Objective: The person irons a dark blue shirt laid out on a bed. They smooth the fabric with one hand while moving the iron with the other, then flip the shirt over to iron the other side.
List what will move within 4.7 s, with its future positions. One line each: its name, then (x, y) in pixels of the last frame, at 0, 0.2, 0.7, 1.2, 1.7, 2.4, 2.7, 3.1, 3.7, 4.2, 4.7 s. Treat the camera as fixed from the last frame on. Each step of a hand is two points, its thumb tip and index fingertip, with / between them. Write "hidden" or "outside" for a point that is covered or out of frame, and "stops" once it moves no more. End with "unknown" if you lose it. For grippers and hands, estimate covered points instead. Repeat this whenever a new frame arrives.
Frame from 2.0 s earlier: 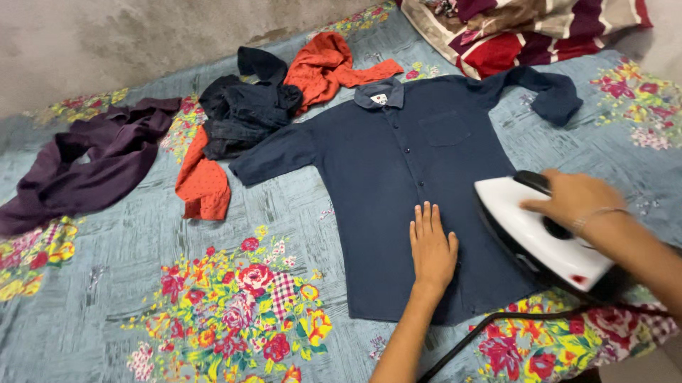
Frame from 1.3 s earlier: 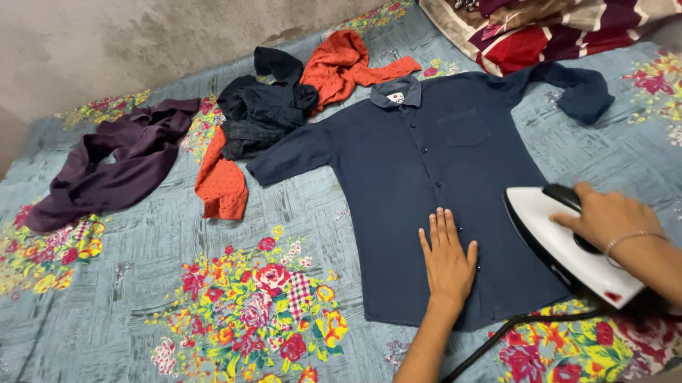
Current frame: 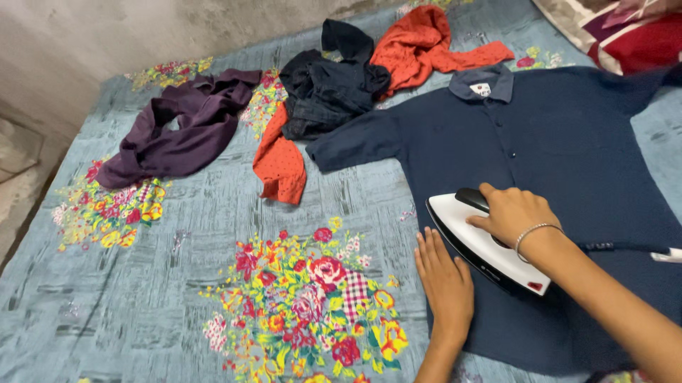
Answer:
white and black iron: (490, 239) (466, 213) (463, 217) (495, 297) outside outside outside outside outside outside outside
left hand: (457, 258)/(433, 233) (455, 261)/(431, 234) (450, 265)/(431, 239) (424, 260)/(412, 244) (588, 284)/(556, 239) (639, 353)/(645, 327) outside outside (627, 380)/(611, 362) (608, 353)/(586, 338) (591, 318)/(576, 301)
right hand: (468, 219)/(485, 195) (446, 195)/(463, 172) (444, 198)/(464, 177) (470, 266)/(489, 236) outside outside outside outside outside (662, 283)/(664, 238) outside

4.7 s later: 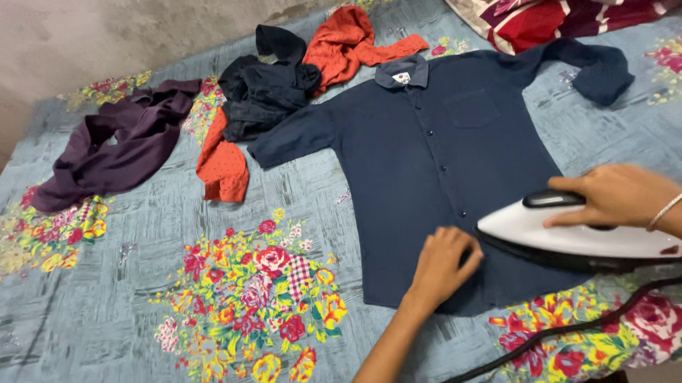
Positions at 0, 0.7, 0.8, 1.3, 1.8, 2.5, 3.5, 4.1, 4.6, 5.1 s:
white and black iron: (575, 232) (520, 188) (521, 189) (625, 232) (539, 193) (609, 224) (535, 244) (390, 177) (294, 209) (281, 237)
left hand: (482, 254)/(471, 243) (468, 233)/(446, 204) (468, 234)/(446, 204) (487, 248)/(466, 211) (500, 228)/(474, 192) (505, 249)/(491, 207) (426, 259)/(406, 230) (342, 222)/(353, 205) (223, 243)/(248, 238) (265, 233)/(249, 219)
right hand: (551, 220)/(556, 185) (492, 178)/(502, 150) (492, 179)/(502, 151) (611, 218)/(627, 195) (514, 159)/(546, 141) (586, 185)/(630, 174) (518, 241)/(522, 206) (363, 204)/(367, 166) (235, 242)/(240, 219) (325, 187)/(315, 177)

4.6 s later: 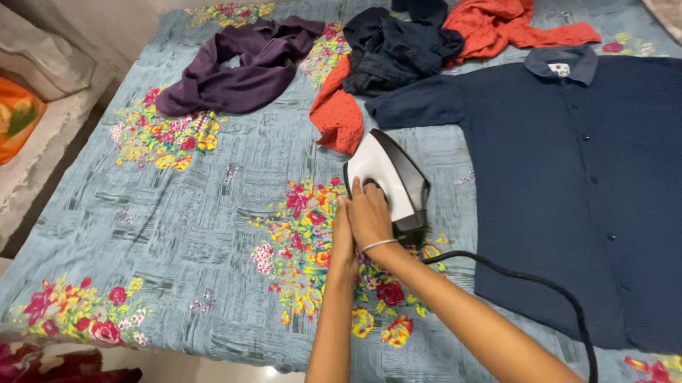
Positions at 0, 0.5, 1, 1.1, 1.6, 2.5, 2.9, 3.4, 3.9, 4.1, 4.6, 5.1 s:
white and black iron: (388, 183) (374, 208) (355, 198) stops
dark blue button-up shirt: (597, 186) (597, 186) (597, 186) (597, 186) (606, 168) (603, 177) (627, 185) (604, 187) (608, 194) (597, 184) (542, 178) (524, 174)
left hand: (339, 200)/(360, 201) (399, 204)/(384, 184) (674, 207)/(664, 178) outside outside outside/(666, 149) outside/(680, 179) outside/(667, 218) outside (678, 185)/(652, 169) (655, 83)/(624, 89) (649, 75)/(634, 50)
right hand: (350, 202)/(359, 181) (481, 173)/(472, 160) outside outside outside outside outside outside outside outside outside outside

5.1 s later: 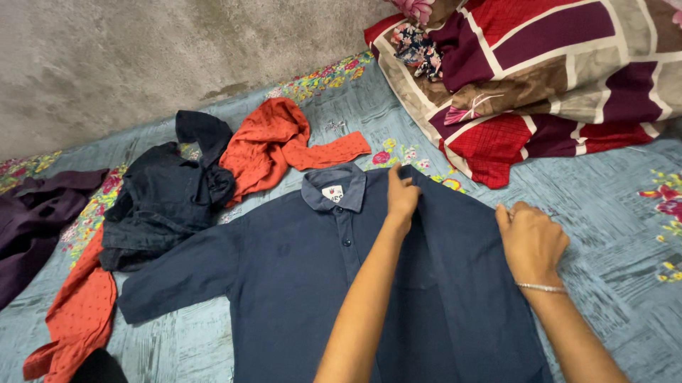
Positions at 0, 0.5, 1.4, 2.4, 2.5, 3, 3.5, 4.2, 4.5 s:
dark blue button-up shirt: (357, 303) (370, 307) (370, 307) (430, 304) (433, 303) (417, 313) (415, 320) (407, 325) (401, 316)
left hand: (419, 190)/(402, 164) (453, 198)/(436, 172) outside (178, 279)/(139, 295) (176, 272)/(147, 285) (234, 336)/(236, 309) (218, 265)/(211, 259) outside outside
right hand: (498, 206)/(517, 217) (453, 233)/(476, 197) outside (194, 339)/(212, 297) (202, 335)/(218, 293) (269, 300)/(282, 275) (250, 345)/(245, 319) (304, 331)/(285, 314) outside

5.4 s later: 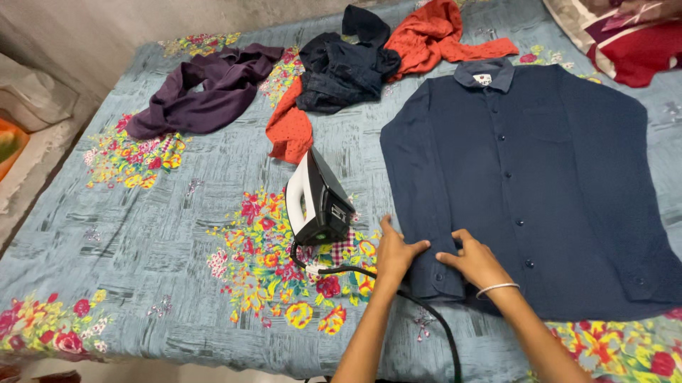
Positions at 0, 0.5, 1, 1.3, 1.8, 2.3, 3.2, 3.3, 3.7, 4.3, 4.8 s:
white and black iron: (318, 200) (318, 200) (318, 200) (318, 200) (318, 200) (317, 202) (464, 183) (464, 185) (440, 166) (463, 157) (449, 135)
dark blue button-up shirt: (509, 183) (515, 197) (521, 177) (521, 177) (525, 195) stops
left hand: (429, 241)/(386, 215) (398, 142)/(393, 135) (403, 110)/(394, 115) (388, 114)/(380, 123) (404, 135)/(390, 120) (303, 194)/(295, 191) (411, 187)/(401, 173) (426, 195)/(405, 176) (435, 194)/(406, 174) (392, 154)/(384, 144) (383, 127)/(381, 130)
right hand: (440, 256)/(455, 237) (439, 146)/(436, 141) (411, 109)/(414, 92) (411, 106)/(415, 88) (426, 143)/(438, 123) (320, 195)/(317, 173) (466, 184)/(467, 140) (455, 179)/(464, 144) (416, 134)/(434, 117) (439, 127)/(451, 109) (428, 103)/(441, 88)

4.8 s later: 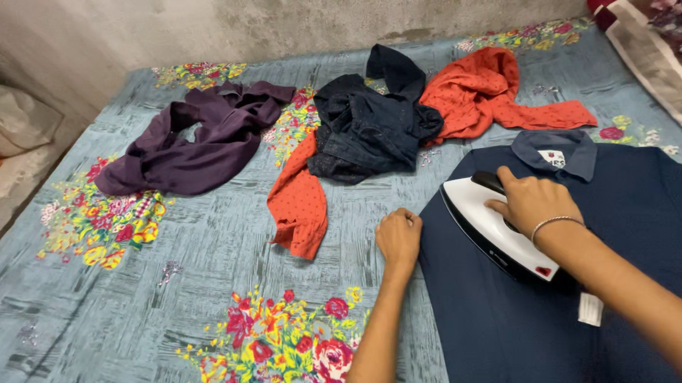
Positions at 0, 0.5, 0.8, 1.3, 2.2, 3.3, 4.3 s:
white and black iron: (501, 227) (501, 217) (506, 204) (505, 192) (479, 245) (497, 292) outside
left hand: (415, 215)/(411, 217) (415, 214)/(411, 205) (414, 214)/(414, 205) (426, 226)/(433, 205) (515, 356)/(469, 313) outside/(499, 374) outside
right hand: (489, 205)/(509, 184) (490, 191)/(507, 170) (490, 177)/(512, 156) (495, 166)/(516, 145) (476, 250)/(489, 220) (500, 311)/(513, 274) outside

